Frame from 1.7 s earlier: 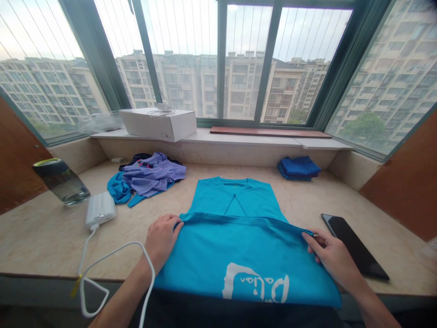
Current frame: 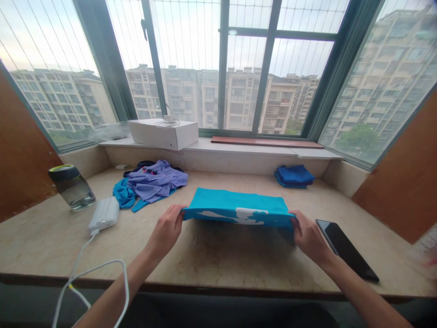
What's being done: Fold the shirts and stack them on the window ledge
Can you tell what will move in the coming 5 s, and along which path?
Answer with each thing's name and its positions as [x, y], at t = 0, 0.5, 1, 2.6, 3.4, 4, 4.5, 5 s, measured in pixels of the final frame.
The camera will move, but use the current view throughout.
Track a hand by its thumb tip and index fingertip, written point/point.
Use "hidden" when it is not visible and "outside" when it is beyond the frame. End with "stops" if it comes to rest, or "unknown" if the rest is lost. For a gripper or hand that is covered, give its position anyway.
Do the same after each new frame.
turquoise T-shirt with white print: [239, 206] [240, 241] [220, 232] [234, 239] [232, 216] [234, 219] [232, 215] [232, 213]
left hand: [183, 212]/[189, 210] [176, 171]/[175, 169] [191, 221]/[193, 213] [187, 274]/[198, 256] [204, 192]/[206, 189] [205, 199]/[210, 199] [206, 198]/[210, 199] [205, 198]/[210, 195]
right hand: [291, 219]/[285, 216] [290, 168]/[282, 171] unknown

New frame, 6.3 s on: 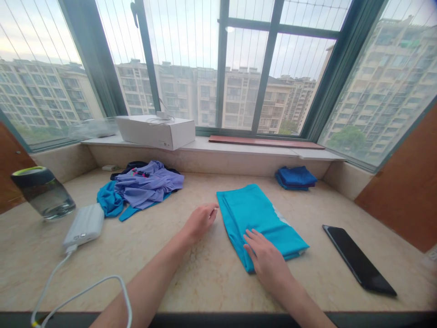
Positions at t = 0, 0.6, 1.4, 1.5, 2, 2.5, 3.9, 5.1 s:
turquoise T-shirt with white print: [256, 224] [249, 236] [233, 245] [235, 248] [233, 260] [241, 272] [246, 229] [264, 188]
left hand: [216, 211]/[221, 209] [222, 213]/[223, 206] [209, 210]/[213, 205] [220, 233]/[224, 225] unknown
right hand: [246, 245]/[241, 236] [247, 278]/[239, 258] outside/[250, 287] outside/[254, 289] [274, 323]/[261, 299] [283, 277]/[275, 269] [241, 254]/[242, 234] [256, 201]/[255, 193]

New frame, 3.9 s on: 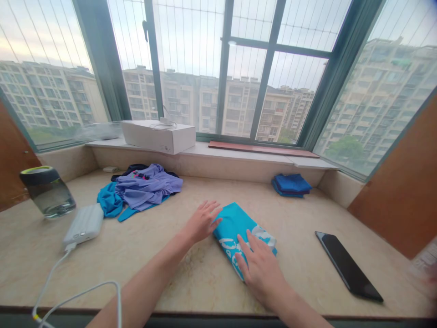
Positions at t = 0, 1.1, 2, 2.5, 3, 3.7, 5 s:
turquoise T-shirt with white print: [240, 233] [260, 194] [264, 193] [266, 194] stops
purple T-shirt with colorful print: [148, 186] [148, 186] [148, 186] [148, 186] [149, 186] [178, 192] [219, 263]
left hand: [222, 222]/[225, 212] [214, 219]/[218, 219] [213, 219]/[216, 220] [210, 217]/[213, 218] [167, 197]/[164, 187] [207, 199]/[210, 206] [218, 226]/[229, 212]
right hand: [235, 258]/[237, 239] [253, 207]/[252, 199] [257, 200]/[259, 198] unknown

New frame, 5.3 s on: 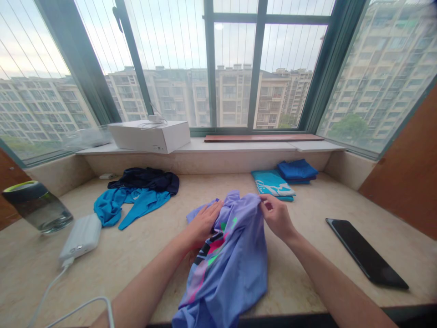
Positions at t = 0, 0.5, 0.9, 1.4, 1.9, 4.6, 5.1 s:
purple T-shirt with colorful print: [227, 255] [240, 244] [236, 245] [222, 237] [226, 242] [208, 290] [189, 299]
left hand: [220, 231]/[225, 205] [206, 207]/[209, 197] [198, 201]/[203, 192] [182, 203]/[188, 200] [193, 217]/[193, 210] unknown
right hand: [258, 201]/[254, 200] [266, 197]/[264, 191] [242, 234]/[237, 218] [252, 220]/[248, 211] [257, 225]/[252, 217] [189, 263]/[174, 244] [216, 253]/[214, 256]

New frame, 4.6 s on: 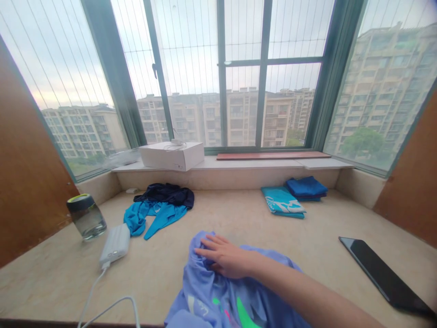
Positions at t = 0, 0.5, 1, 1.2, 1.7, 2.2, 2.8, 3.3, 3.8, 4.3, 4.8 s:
purple T-shirt with colorful print: [229, 292] [220, 285] [253, 253] [265, 260] [258, 259] [248, 258] [242, 264] [243, 269] [251, 265] [248, 268] [246, 261]
right hand: [209, 271]/[196, 251] [235, 258]/[233, 262] [289, 187]/[284, 183] [277, 207]/[275, 203] [284, 305]/[269, 275] unknown

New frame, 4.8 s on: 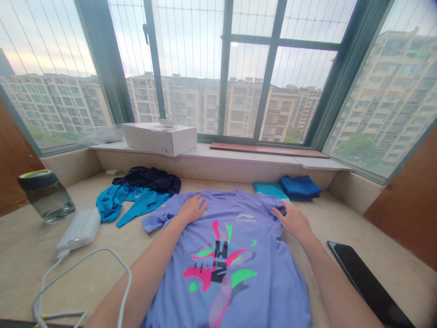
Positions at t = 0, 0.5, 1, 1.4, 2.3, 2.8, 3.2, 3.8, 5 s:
purple T-shirt with colorful print: [227, 260] [227, 264] [224, 263] [223, 262] [224, 262] [224, 264] [225, 263] [217, 256] [220, 265]
left hand: [206, 206]/[204, 201] [208, 210]/[205, 202] [208, 208]/[207, 203] [217, 219]/[218, 218] [217, 213]/[218, 204] [219, 218]/[219, 207] [220, 220]/[217, 210] [193, 196]/[193, 195] [205, 219]/[204, 209]
right hand: [274, 210]/[280, 206] [274, 199]/[268, 193] [236, 231]/[233, 218] [241, 224]/[237, 222] [244, 216]/[240, 213] [241, 198]/[242, 195] [228, 203]/[230, 195] [223, 208]/[223, 201] [241, 205]/[245, 198]

